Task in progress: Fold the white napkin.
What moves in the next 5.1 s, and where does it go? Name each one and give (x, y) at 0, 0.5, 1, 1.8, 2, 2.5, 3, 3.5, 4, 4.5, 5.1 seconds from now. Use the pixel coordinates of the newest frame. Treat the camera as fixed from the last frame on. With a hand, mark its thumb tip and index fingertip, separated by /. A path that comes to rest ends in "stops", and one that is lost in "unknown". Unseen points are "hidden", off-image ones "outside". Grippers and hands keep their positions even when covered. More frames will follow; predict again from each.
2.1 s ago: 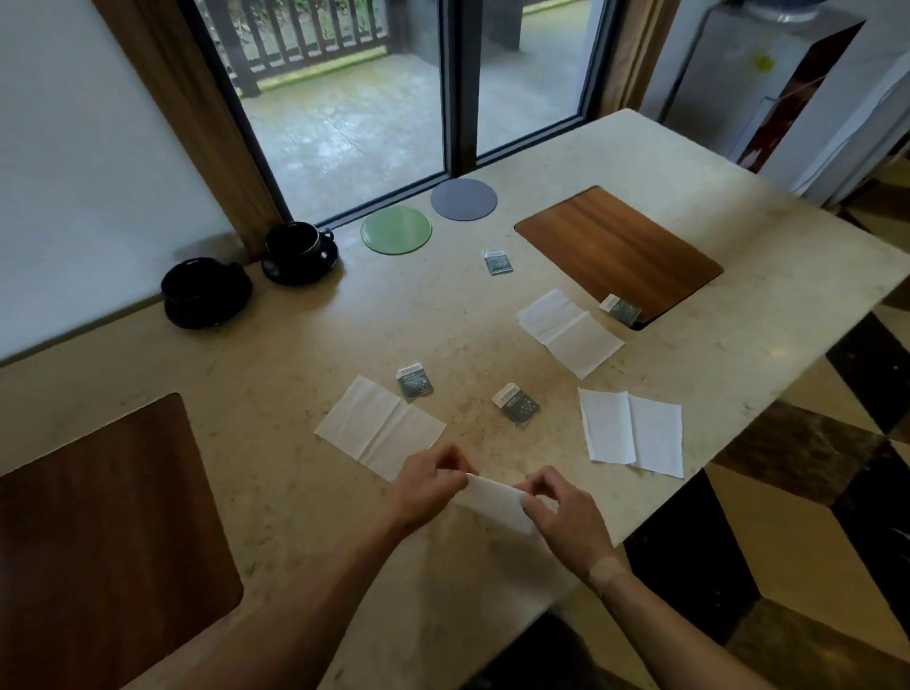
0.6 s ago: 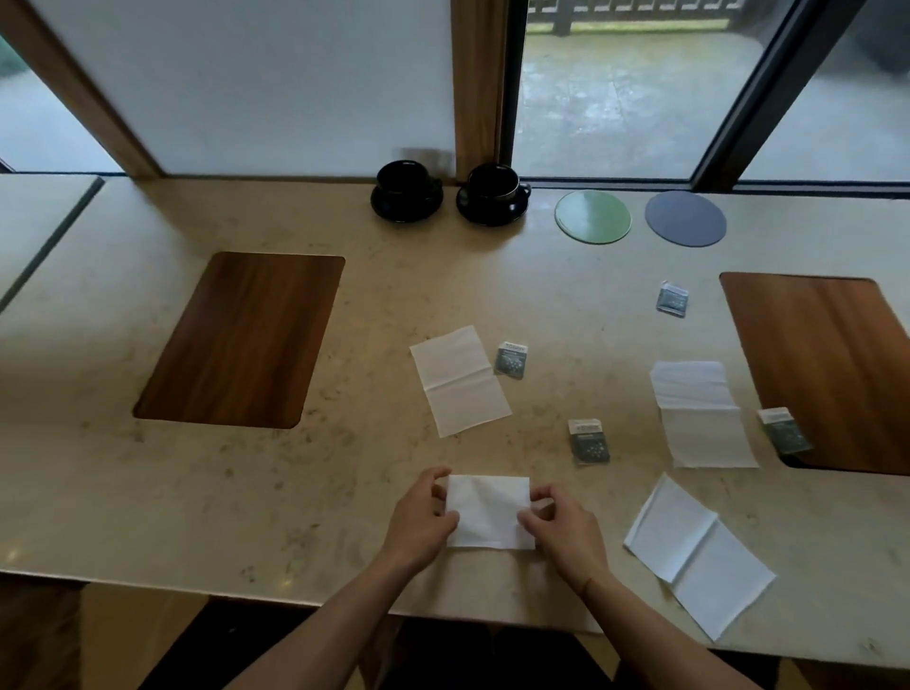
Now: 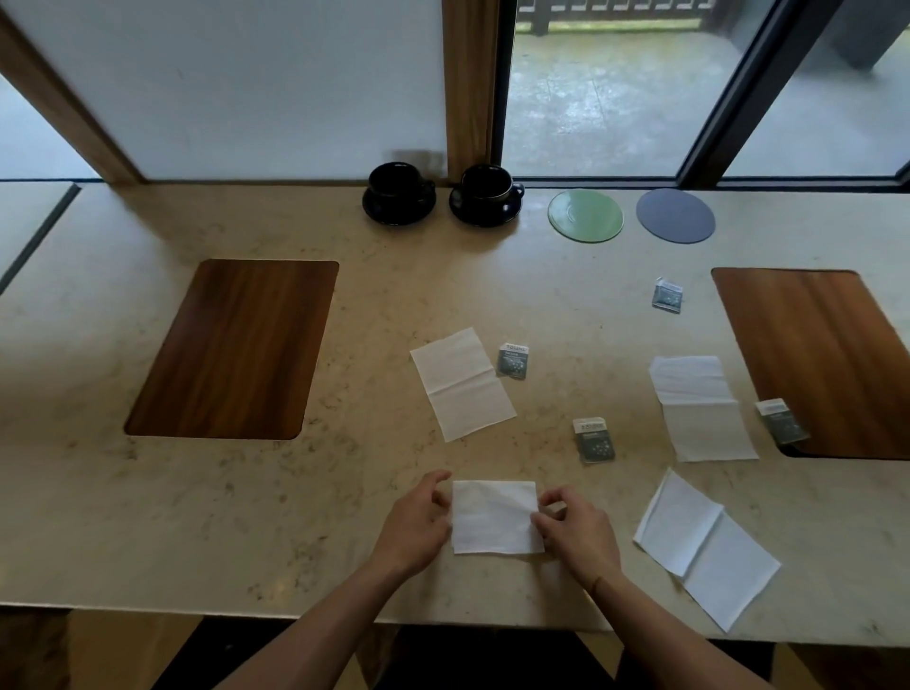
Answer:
white napkin: (705, 546) (705, 546) (705, 546) (681, 544) (678, 544) (658, 525) (552, 511) (495, 511) stops
left hand: (452, 513)/(451, 468) (449, 506)/(450, 466) (539, 499)/(537, 482) (713, 577)/(676, 558) (691, 558)/(676, 553) (656, 518)/(655, 523) (520, 479)/(519, 482) (464, 537)/(456, 499) (462, 527)/(459, 480) (468, 523)/(465, 476) (473, 518)/(472, 478)
right hand: (529, 512)/(535, 505) (532, 498)/(535, 497) (628, 492)/(625, 489) (722, 525)/(706, 502) (717, 521)/(707, 505) (716, 516)/(724, 519) (582, 537)/(572, 495) (519, 538)/(516, 498) (521, 529)/(527, 491) (524, 521)/(531, 484) (540, 525)/(539, 490)

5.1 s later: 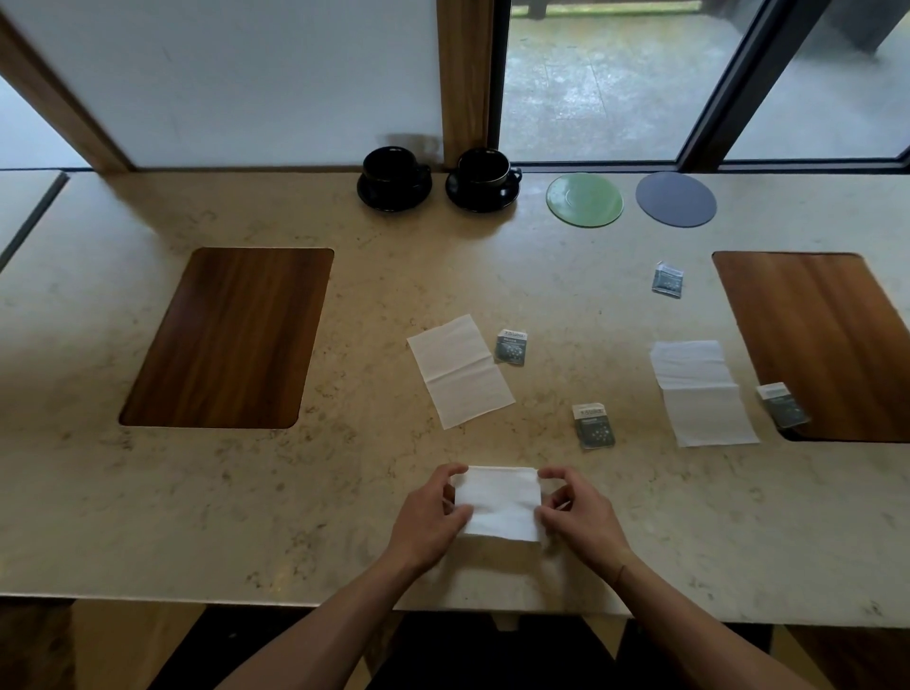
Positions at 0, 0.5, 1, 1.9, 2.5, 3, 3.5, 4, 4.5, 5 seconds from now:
left hand: (471, 504)/(470, 465) (467, 501)/(464, 463) (461, 506)/(461, 470) (463, 503)/(460, 471) (462, 500)/(459, 467) (461, 496)/(458, 466) (454, 506)/(450, 463) (433, 447)/(429, 425) (424, 375)/(422, 371) (431, 378)/(427, 378)
right hand: (539, 511)/(538, 476) (536, 504)/(532, 471) (538, 509)/(532, 471) (533, 503)/(525, 472) (530, 498)/(523, 468) (527, 479)/(522, 467) (522, 491)/(526, 463) (517, 429)/(519, 410) (485, 362)/(482, 350) (480, 365)/(482, 363)

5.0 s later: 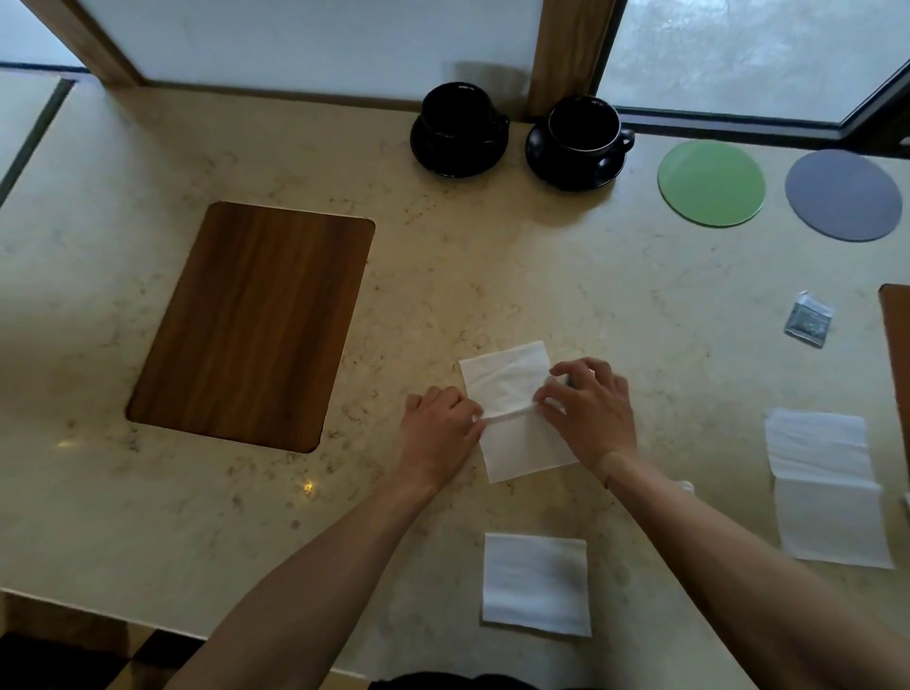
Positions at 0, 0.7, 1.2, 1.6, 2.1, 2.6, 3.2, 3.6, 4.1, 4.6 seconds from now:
white napkin: (513, 411) (516, 445) (523, 528) (525, 582) (533, 587) stops
left hand: (480, 417)/(474, 411) (495, 452)/(486, 419) (487, 494)/(487, 494) (485, 560)/(484, 545) (496, 565)/(496, 540) (496, 563)/(494, 529) (497, 559)/(493, 522) (494, 555)/(486, 513) (483, 553)/(477, 515) (534, 552)/(521, 500)
right hand: (542, 406)/(544, 402) (545, 439)/(547, 439) (562, 536)/(559, 518) (568, 596)/(568, 579) (587, 593)/(585, 589) (586, 593)/(587, 588) (578, 590)/(587, 586) (580, 587)/(592, 578) (592, 575)/(610, 569) (646, 575)/(666, 546)

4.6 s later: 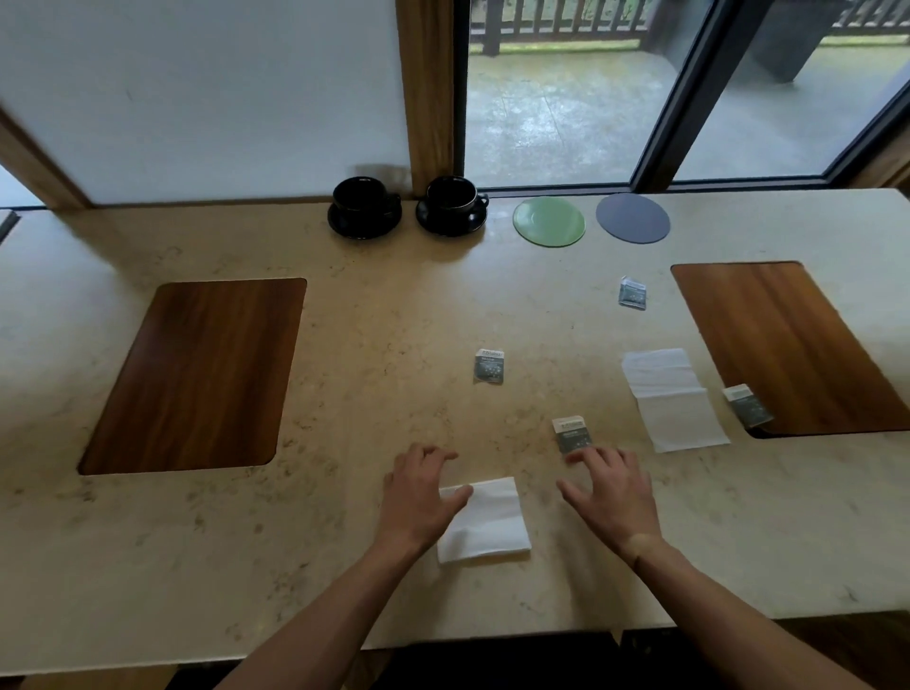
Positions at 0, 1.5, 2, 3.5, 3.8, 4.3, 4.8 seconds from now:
white napkin: (673, 398) (676, 396) (673, 398) (659, 428) (587, 446) (492, 492) (484, 519)
left hand: (470, 485)/(455, 451) (656, 397)/(640, 385) (649, 394)/(638, 391) (628, 406)/(619, 411) (556, 429)/(555, 432) (456, 480)/(456, 485) (448, 508)/(443, 515)
right hand: (559, 482)/(569, 458) (705, 396)/(696, 381) (700, 392)/(698, 389) (683, 421)/(675, 412) (612, 439)/(608, 429) (521, 487)/(527, 474) (510, 512)/(512, 491)

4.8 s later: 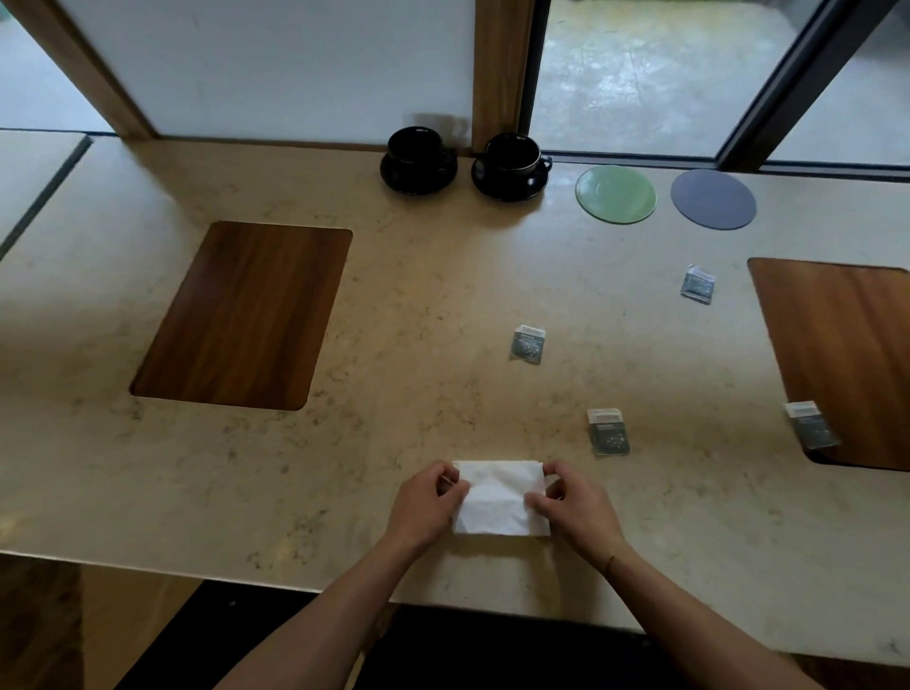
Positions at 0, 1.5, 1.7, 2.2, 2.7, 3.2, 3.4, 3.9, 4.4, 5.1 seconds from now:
white napkin: (500, 498) (497, 497) (497, 497) (498, 497) (498, 499) (491, 498) (499, 486) (534, 440) (644, 393) (707, 317)
left hand: (465, 481)/(460, 487) (458, 475)/(446, 461) (460, 478)/(448, 453) (467, 472)/(459, 453) (468, 468)/(462, 466) (475, 475)/(470, 470) (471, 465)/(462, 460) (518, 410)/(522, 422) (620, 350)/(618, 367) (680, 271)/(671, 288)
right hand: (528, 495)/(533, 475) (524, 488)/(536, 451) (524, 482)/(537, 449) (520, 469)/(523, 448) (520, 467)/(522, 450) (488, 478)/(490, 463) (503, 475)/(506, 476) (555, 415)/(548, 424) (680, 368)/(662, 403) (746, 285)/(734, 318)

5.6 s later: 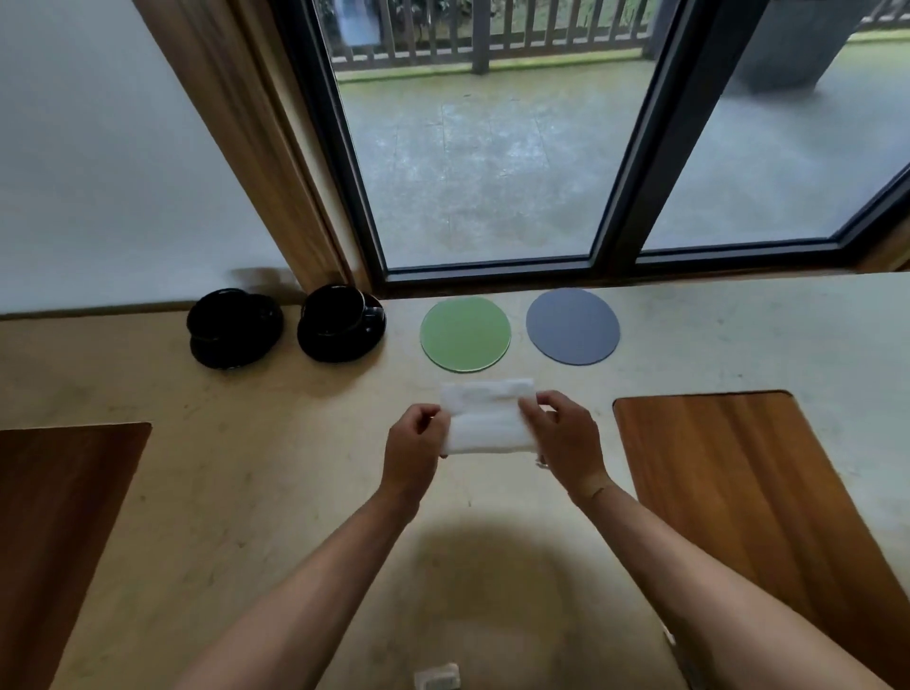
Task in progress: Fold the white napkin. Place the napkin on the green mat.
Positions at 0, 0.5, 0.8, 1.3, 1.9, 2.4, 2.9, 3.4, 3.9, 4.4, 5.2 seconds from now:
white napkin: (488, 415) (471, 344) (466, 330) stops
left hand: (443, 417)/(449, 420) (435, 334)/(439, 339) (434, 321)/(437, 325) (436, 320)/(436, 324) (431, 321)/(431, 323) (431, 329)/(428, 331) (386, 444)/(382, 441) (342, 614)/(336, 605) (328, 609)/(316, 600) (352, 566)/(326, 554) (359, 577)/(341, 574)
right hand: (526, 399)/(524, 412) (504, 335)/(504, 336) (496, 322)/(498, 324) (498, 320)/(500, 323) (497, 322)/(501, 321) (494, 324)/(505, 315) (491, 449)/(499, 425) (480, 630)/(487, 592) outside/(468, 675) outside/(475, 687) outside/(454, 678)

